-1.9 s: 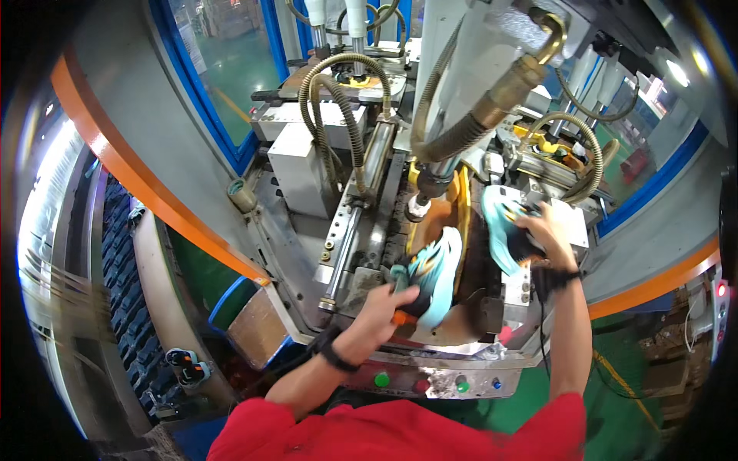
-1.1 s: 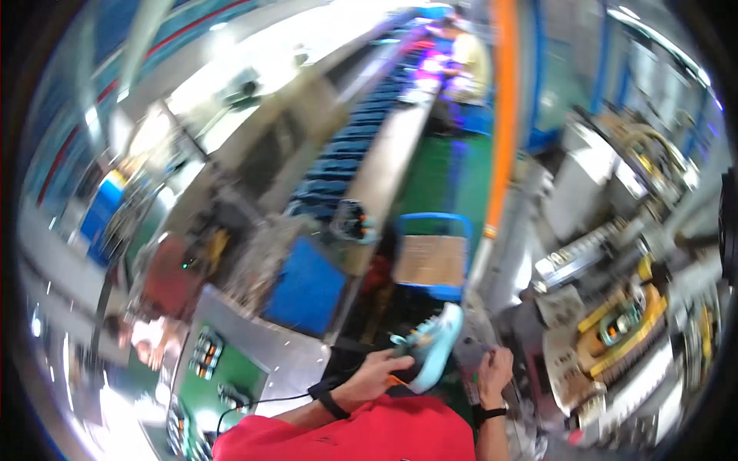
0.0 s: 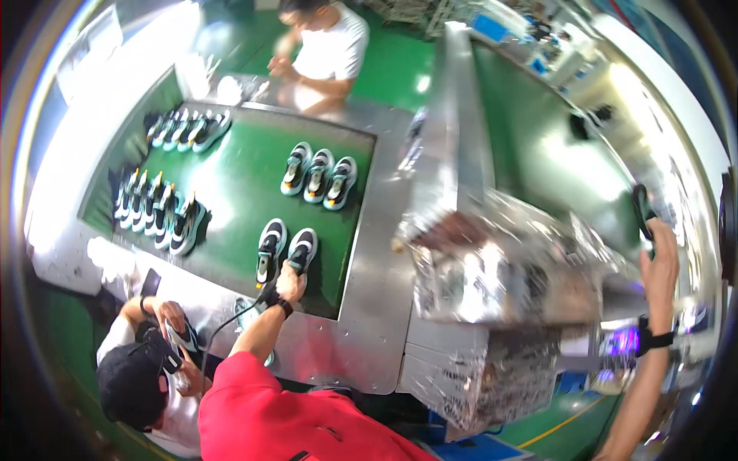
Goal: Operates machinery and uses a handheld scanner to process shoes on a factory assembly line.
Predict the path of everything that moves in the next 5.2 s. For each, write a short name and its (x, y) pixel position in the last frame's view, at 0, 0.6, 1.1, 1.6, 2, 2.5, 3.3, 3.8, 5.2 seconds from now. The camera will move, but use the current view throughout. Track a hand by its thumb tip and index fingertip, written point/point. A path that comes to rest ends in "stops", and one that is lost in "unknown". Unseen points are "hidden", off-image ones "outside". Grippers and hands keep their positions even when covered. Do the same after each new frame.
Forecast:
black and turquoise sneaker: hidden hidden hidden hidden hidden hidden outside outside (351, 354)
black and turquoise sneaker: (643, 213) (643, 213) (591, 109) (627, 164) (521, 422) outside outside outside hidden
left hand: (302, 277)/(289, 262) (311, 277)/(292, 260) (307, 278)/(290, 262) (331, 302)/(322, 276) outside/(513, 445) outside outside outside (335, 324)/(332, 323)
right hand: (649, 254)/(652, 224) (618, 119)/(595, 91) (599, 98)/(585, 81) (642, 195)/(655, 183) outside outside unknown

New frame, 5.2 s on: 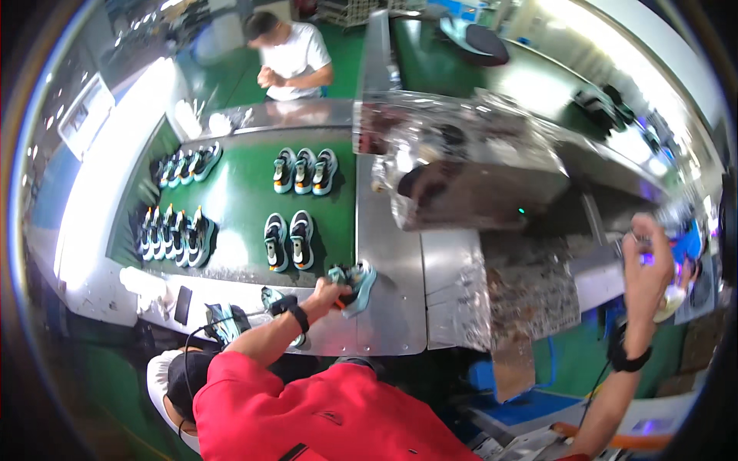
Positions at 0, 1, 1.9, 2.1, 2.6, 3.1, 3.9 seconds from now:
black and turquoise sneaker: (352, 288) (335, 173) stops
black and turquoise sneaker: (475, 40) (473, 29) outside outside outside outside outside
left hand: (348, 289)/(346, 291) (379, 268)/(383, 270) outside outside outside outside outside
right hand: (630, 235)/(637, 217) (509, 53)/(496, 7) outside outside unknown

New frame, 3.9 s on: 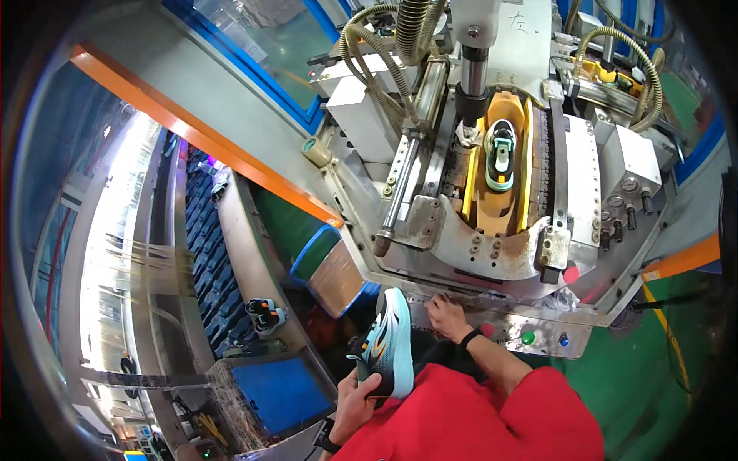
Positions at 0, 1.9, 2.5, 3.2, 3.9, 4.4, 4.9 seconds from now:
black and turquoise sneaker: (385, 343) outside outside hidden hidden hidden hidden
black and turquoise sneaker: hidden hidden hidden outside (516, 178) (495, 156) (309, 273)
black and turquoise sneaker: hidden (168, 435) (165, 442) (250, 407) (596, 277) (627, 213) (508, 158)
left hand: (376, 376)/(379, 364) outside outside (247, 445)/(266, 414) (515, 197)/(487, 182) (500, 168)/(493, 167) (347, 330)/(349, 309)
right hand: (430, 313)/(430, 308) (143, 293)/(127, 287) outside (174, 416)/(172, 400) (608, 299)/(621, 275) (643, 219)/(653, 203) (506, 141)/(517, 131)

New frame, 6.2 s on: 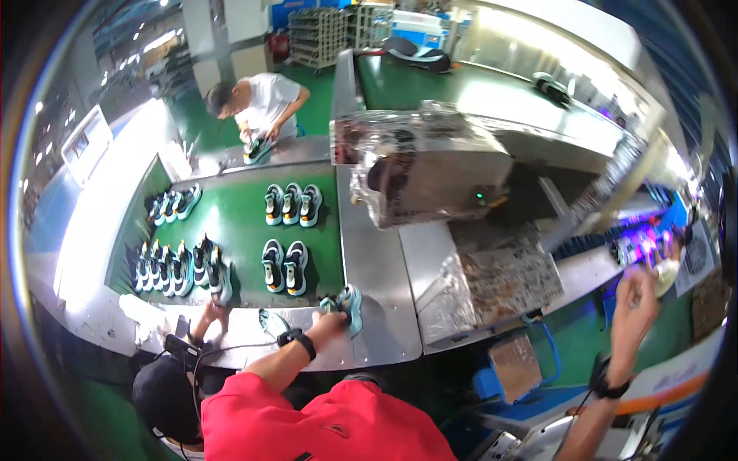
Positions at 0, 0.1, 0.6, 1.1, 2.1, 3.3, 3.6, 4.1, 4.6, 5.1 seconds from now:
black and turquoise sneaker: hidden hidden hidden hidden hidden outside (583, 452) (508, 451) (392, 369) (331, 239)
black and turquoise sneaker: (345, 310) (337, 285) (322, 205) (313, 257) hidden hidden hidden (307, 264) stops
black and turquoise sneaker: (415, 54) (415, 54) (423, 57) (410, 65) outside outside outside outside hidden hidden
left hand: (344, 315)/(334, 314) (340, 292)/(332, 292) (334, 227)/(321, 220) (324, 288)/(307, 276) outside outside (554, 439)/(554, 432) (476, 448)/(477, 445) (382, 369)/(378, 372) (334, 243)/(331, 248)
right hand: (626, 283)/(630, 274) (604, 180)/(605, 169) (440, 49)/(438, 29) (424, 71)/(432, 47) outside unknown

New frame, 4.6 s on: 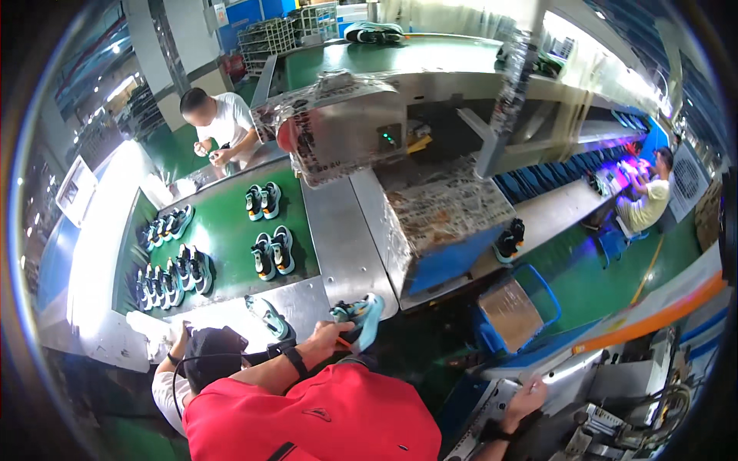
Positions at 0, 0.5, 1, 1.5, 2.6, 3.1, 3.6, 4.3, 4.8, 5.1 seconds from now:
black and turquoise sneaker: (360, 320) (293, 214) (281, 183) hidden hidden hidden hidden (279, 193) stops
black and turquoise sneaker: hidden hidden hidden hidden outside outside (575, 445) (462, 389) (337, 295) (304, 207)
black and turquoise sneaker: (375, 33) (375, 33) (378, 17) (410, 23) outside hidden outside outside hidden hidden
left hand: (354, 324)/(352, 329) (303, 223)/(302, 229) (297, 201)/(283, 199) (335, 247)/(337, 245) outside outside (552, 432)/(554, 425) (435, 387)/(441, 384) (331, 296)/(333, 300) (302, 205)/(301, 210)
right hand: (533, 381)/(536, 378) (431, 51)/(417, 31) (357, 31)/(336, 21) (358, 16)/outside outside unknown

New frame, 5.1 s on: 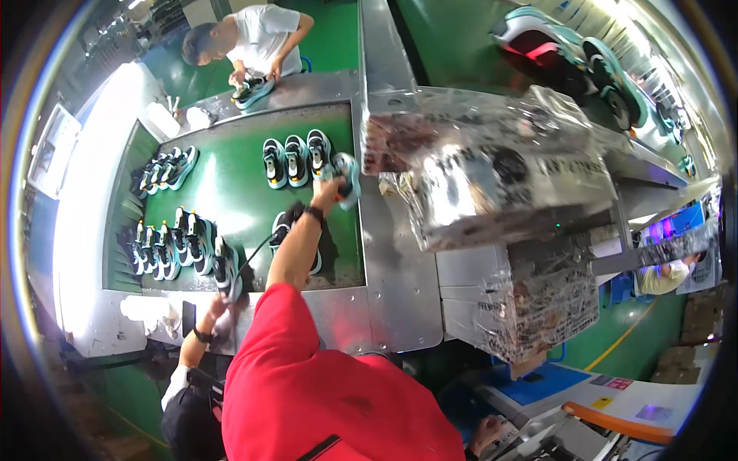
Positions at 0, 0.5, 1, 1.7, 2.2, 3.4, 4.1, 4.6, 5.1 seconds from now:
black and turquoise sneaker: (344, 180) hidden hidden hidden hidden (380, 283) hidden hidden hidden
black and turquoise sneaker: (540, 44) (540, 44) (540, 44) (540, 44) (540, 44) (540, 44) (514, 34) (708, 289) outside
left hand: (342, 177)/(338, 181) (426, 330)/(424, 333) (492, 445)/(480, 434) (479, 417)/(480, 402) (475, 420)/(478, 408) (529, 417)/(551, 390) (526, 364)/(545, 333) (561, 319)/(563, 287) outside
right hand: (487, 417)/(488, 418) (425, 435)/(426, 435) (326, 443)/(327, 443) (303, 386)/(306, 385) (322, 425)/(324, 424) outside (518, 32)/(512, 3) unknown

